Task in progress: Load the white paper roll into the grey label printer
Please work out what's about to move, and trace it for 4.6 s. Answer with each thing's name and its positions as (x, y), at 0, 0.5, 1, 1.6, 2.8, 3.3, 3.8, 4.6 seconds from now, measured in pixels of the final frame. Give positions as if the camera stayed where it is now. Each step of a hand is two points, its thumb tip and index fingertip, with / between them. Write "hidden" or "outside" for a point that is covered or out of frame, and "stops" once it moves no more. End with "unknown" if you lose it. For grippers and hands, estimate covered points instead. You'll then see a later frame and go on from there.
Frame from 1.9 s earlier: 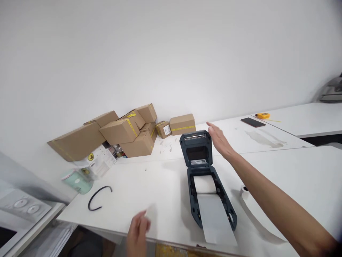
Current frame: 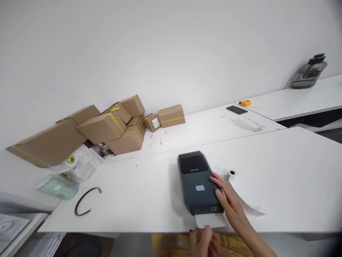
large white paper roll: (194, 175) (194, 175) (194, 175) (194, 175) (194, 175) (194, 175) (194, 176) (219, 151)
right hand: (217, 190)/(209, 179) (217, 191)/(210, 181) (206, 199)/(199, 187) (220, 198)/(215, 180) (190, 129)/(194, 115) (192, 169)/(185, 162) (199, 184)/(190, 172) (217, 152)/(222, 142)

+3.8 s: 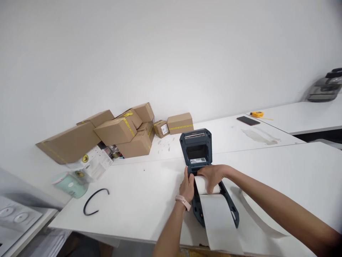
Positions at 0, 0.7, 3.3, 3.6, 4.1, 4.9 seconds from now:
large white paper roll: (206, 185) (231, 162) stops
small white paper roll: (245, 187) (245, 187) (208, 187) (206, 190) (207, 189) hidden
left hand: (192, 173)/(187, 167) (194, 173)/(187, 167) (207, 204)/(210, 193) (215, 219)/(222, 223) (215, 230)/(225, 236) (216, 237)/(220, 239)
right hand: (211, 193)/(200, 181) (229, 162)/(234, 153) unknown

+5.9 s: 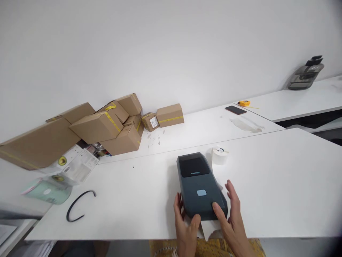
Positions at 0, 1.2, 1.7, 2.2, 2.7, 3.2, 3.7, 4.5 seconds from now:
grey label printer: (200, 187) (200, 188) (200, 184) (202, 186) (198, 181) stops
small white paper roll: hidden hidden hidden (198, 184) (198, 184) (198, 184) (198, 184) (236, 179)
left hand: (193, 211)/(180, 196) (194, 231)/(194, 232) (186, 211)/(179, 194) (184, 182)/(182, 174) (187, 171)/(178, 164) (187, 172)/(178, 163) (182, 173)/(174, 163) (183, 173)/(177, 163)
right hand: (217, 201)/(228, 183) (206, 205)/(199, 194) (221, 211)/(217, 191) (202, 149)/(201, 130) (189, 129)/(190, 115) (191, 152)/(186, 147) (196, 181)/(195, 180) (234, 182)/(232, 177)

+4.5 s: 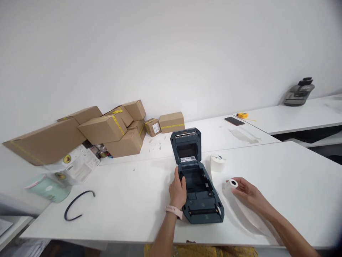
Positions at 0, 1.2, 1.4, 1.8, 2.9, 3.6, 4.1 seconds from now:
large white paper roll: (217, 163) (209, 179) (207, 182) (192, 183) (192, 182) (195, 183) hidden
left hand: (182, 177)/(177, 167) (182, 177)/(177, 167) (183, 177)/(177, 168) (181, 177)/(183, 170) (181, 223)/(196, 241) (203, 227)/(213, 239) (206, 227)/(222, 248)

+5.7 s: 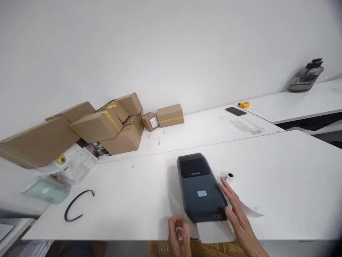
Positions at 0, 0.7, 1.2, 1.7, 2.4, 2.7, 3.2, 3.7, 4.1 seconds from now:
large white paper roll: hidden hidden hidden hidden (196, 179) (196, 179) (196, 179) (195, 178) (203, 177)
left hand: (184, 217)/(186, 216) (205, 231)/(216, 248) (192, 216)/(179, 198) (187, 209)/(180, 194) (168, 171)/(165, 162) (184, 171)/(179, 163) (183, 171)/(179, 165) (183, 171)/(174, 162) (182, 171)/(174, 163)
right hand: (224, 203)/(218, 183) (211, 206)/(204, 196) (207, 204)/(201, 195) (226, 202)/(220, 184) (203, 157)/(200, 140) (192, 120)/(188, 123) (192, 165)/(186, 161) (196, 188)/(186, 173) (212, 184)/(194, 171)

